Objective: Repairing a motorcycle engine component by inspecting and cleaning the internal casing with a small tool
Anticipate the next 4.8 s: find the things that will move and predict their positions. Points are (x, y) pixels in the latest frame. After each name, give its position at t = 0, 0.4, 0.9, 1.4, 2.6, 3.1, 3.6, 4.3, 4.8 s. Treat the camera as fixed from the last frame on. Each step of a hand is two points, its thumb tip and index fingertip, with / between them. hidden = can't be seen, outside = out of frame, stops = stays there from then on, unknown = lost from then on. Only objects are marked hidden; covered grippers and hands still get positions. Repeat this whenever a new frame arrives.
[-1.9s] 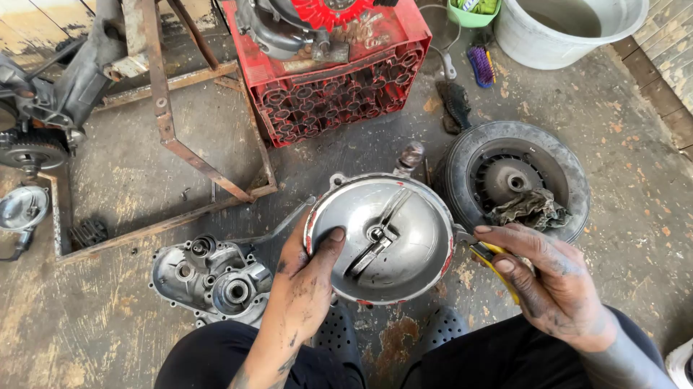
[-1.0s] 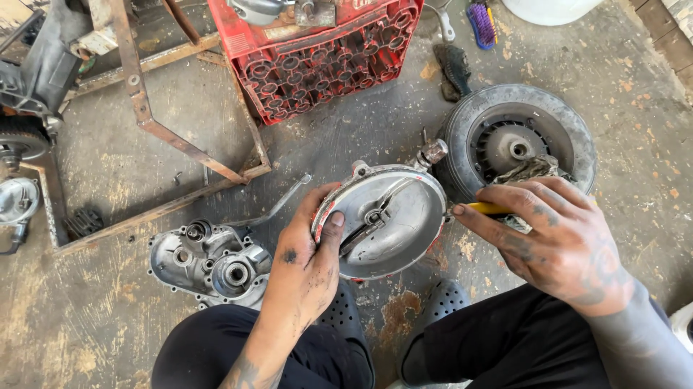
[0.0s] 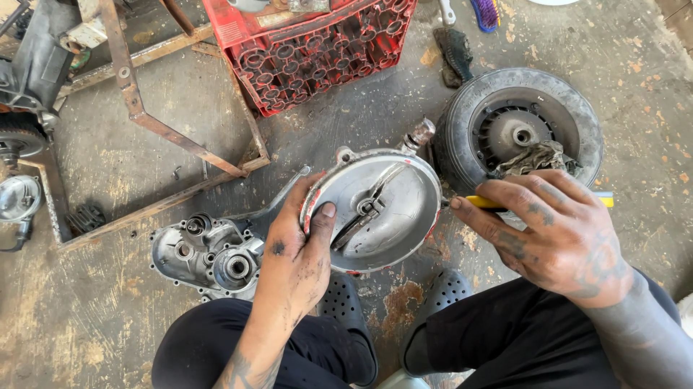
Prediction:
yellow utility knife: (511, 202) (508, 205) (513, 212) (507, 217) (503, 209) (506, 207) (494, 221) (491, 220) (489, 216)
right hand: (479, 222)/(456, 203) (486, 218)/(470, 207) (473, 226)/(453, 210) (469, 237)/(445, 219) (474, 213)/(463, 208) (478, 216)/(464, 207) (458, 236)/(444, 219) (462, 232)/(444, 214) (468, 243)/(439, 216)

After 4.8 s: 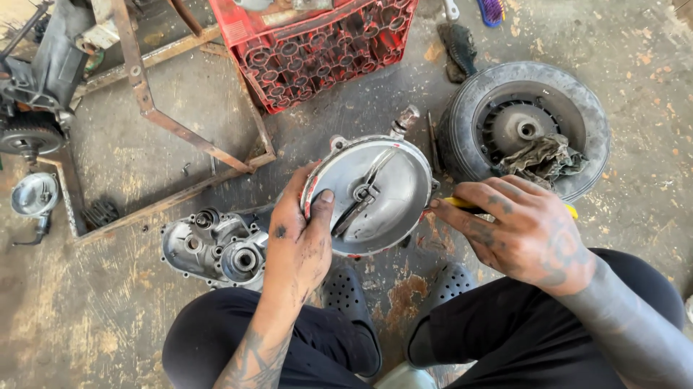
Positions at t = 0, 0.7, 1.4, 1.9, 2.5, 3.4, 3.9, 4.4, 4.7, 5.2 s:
round silver clutch cover: (367, 193) (342, 178) (347, 189) (360, 192) (371, 191) (312, 165) (344, 182) (359, 187) (353, 184) (362, 186)
yellow utility knife: (485, 205) (494, 202) (477, 214) (484, 204) (482, 194) (531, 193) (467, 210) (470, 204) (469, 200) hidden
left hand: (326, 201)/(326, 166) (305, 190)/(293, 148) (310, 211)/(288, 176) (319, 218)/(293, 187) (331, 215)/(312, 187) (277, 193)/(250, 165) (306, 205)/(280, 174) (318, 209)/(298, 179) (314, 205)/(293, 174) (321, 206)/(304, 175)
right hand: (465, 232)/(436, 205) (473, 212)/(467, 192) (451, 226)/(450, 150) (452, 215)/(448, 169) (449, 203)/(442, 170) (533, 145)/(528, 141) (439, 223)/(447, 198) (442, 213)/(455, 191) (443, 208)/(453, 176) (462, 203)/(448, 176)

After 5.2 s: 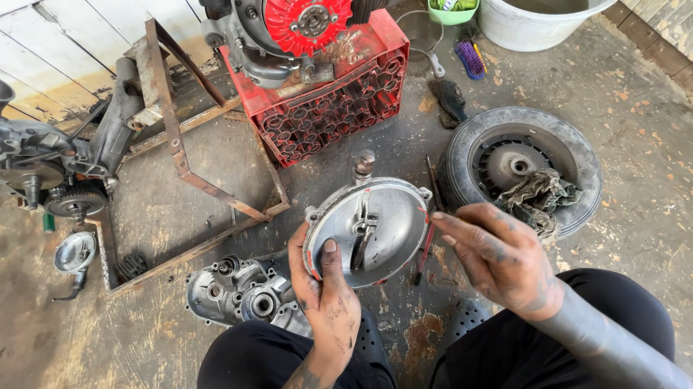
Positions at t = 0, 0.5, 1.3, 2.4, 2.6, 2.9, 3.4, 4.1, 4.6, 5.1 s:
round silver clutch cover: (365, 230) (369, 231) (369, 233) (353, 221) (346, 221) (346, 217) (359, 226) (371, 233) stops
yellow utility knife: hidden hidden (451, 246) (464, 215) (470, 217) (469, 230) (469, 252) (467, 253) (465, 249) (460, 246)
left hand: (330, 249)/(316, 223) (334, 244)/(325, 219) (332, 252)/(314, 223) (322, 243)/(307, 213) (316, 244)/(300, 213) (314, 241)/(302, 213) (323, 243)/(311, 214) (334, 247)/(322, 216) stops
right hand: (452, 240)/(436, 218) (466, 231)/(453, 211) (442, 250)/(435, 221) (469, 226)/(452, 192) (470, 225)/(456, 206) (471, 228)/(444, 189) (447, 260)/(453, 242) (443, 254)/(445, 240) stops

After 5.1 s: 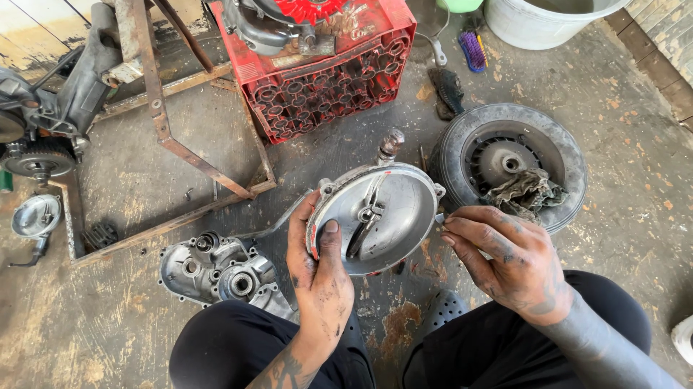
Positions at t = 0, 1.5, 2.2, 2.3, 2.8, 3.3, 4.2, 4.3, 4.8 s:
round silver clutch cover: (372, 216) (383, 222) (366, 218) (364, 217) (364, 217) (367, 218) (373, 220) (380, 222) (399, 213)
yellow utility knife: (463, 236) (457, 253) (465, 255) (465, 255) (465, 257) (465, 253) (483, 247) (495, 218) (468, 242)
left hand: (332, 229)/(320, 195) (354, 247)/(342, 203) (325, 232)/(313, 193) (324, 231)/(310, 192) (324, 232)/(308, 192) (326, 230)/(312, 191) (332, 230)/(320, 190) (338, 232)/(330, 189) (361, 201)/(365, 182)
right hand: (447, 239)/(451, 225) (449, 261)/(434, 231) (450, 262)/(434, 219) (450, 263)/(434, 226) (450, 266)/(433, 219) (449, 262)/(434, 218) (460, 252)/(457, 211) (469, 230)/(470, 186) (442, 201)/(442, 198)

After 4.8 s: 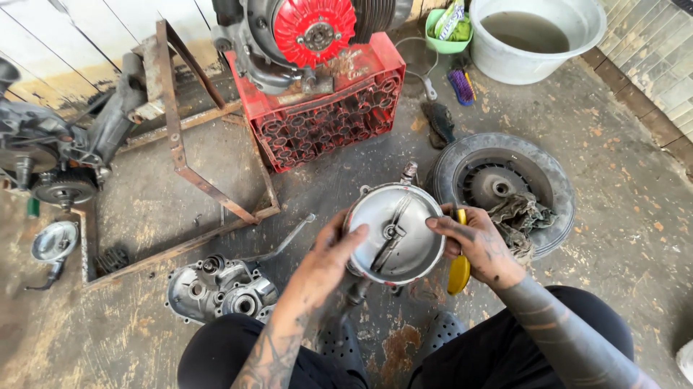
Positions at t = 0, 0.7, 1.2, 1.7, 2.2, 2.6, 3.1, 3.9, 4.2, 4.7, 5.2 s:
round silver clutch cover: (394, 232) (387, 209) (347, 215) (369, 243) (378, 255) (379, 255) (383, 251) (392, 246) (397, 250) stops
yellow utility knife: (459, 259) (434, 287) (467, 248) (456, 258) (458, 255) (459, 255) (492, 248) (443, 253) (438, 256) hidden hidden
left hand: (358, 221)/(362, 205) (395, 257)/(362, 209) (345, 263)/(325, 234) (363, 292)/(320, 247) (369, 303)/(342, 274) (369, 300)/(345, 275) (370, 297)/(335, 247) (366, 278)/(355, 240) (376, 272)/(365, 240) (379, 282)/(374, 242) (376, 279)/(370, 242)
right hand: (433, 221)/(434, 219) (424, 238)/(420, 239) (458, 253)/(467, 235) (435, 262)/(439, 248) (445, 260)/(448, 248) (445, 262)/(446, 238) (472, 249)/(473, 227) (439, 263)/(438, 253) (442, 271)/(438, 266) (440, 266)/(438, 260) (449, 265)/(449, 263)

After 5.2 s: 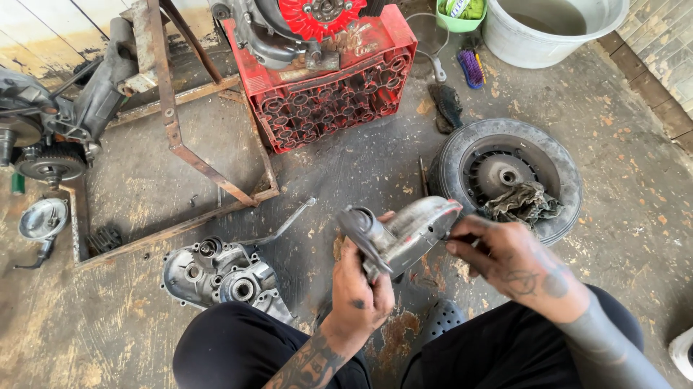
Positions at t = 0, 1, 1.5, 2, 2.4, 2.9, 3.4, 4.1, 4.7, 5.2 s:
round silver clutch cover: (410, 236) (402, 250) (409, 255) (409, 256) (409, 258) (413, 260) (411, 261) (392, 249) (403, 258) (402, 258)
yellow utility knife: hidden (507, 238) (512, 239) (505, 239) (497, 249) (507, 243) (506, 232) (506, 219) (497, 249) (502, 224)
left hand: (381, 264)/(377, 225) (355, 269)/(360, 205) (360, 272)/(363, 206) (361, 273)/(368, 207) (361, 274)/(372, 208) (363, 278)/(374, 209) (359, 276)/(372, 210) (343, 269)/(347, 201) (352, 276)/(363, 208) (352, 276)/(363, 208)
right hand: (456, 252)/(457, 249) (487, 253)/(480, 237) (490, 255)/(474, 231) (492, 248)/(478, 228) (489, 254)/(473, 228) (489, 257)/(470, 234) (496, 249)/(481, 230) (510, 229)/(490, 198) (478, 257)/(473, 229) (504, 235)/(488, 202)

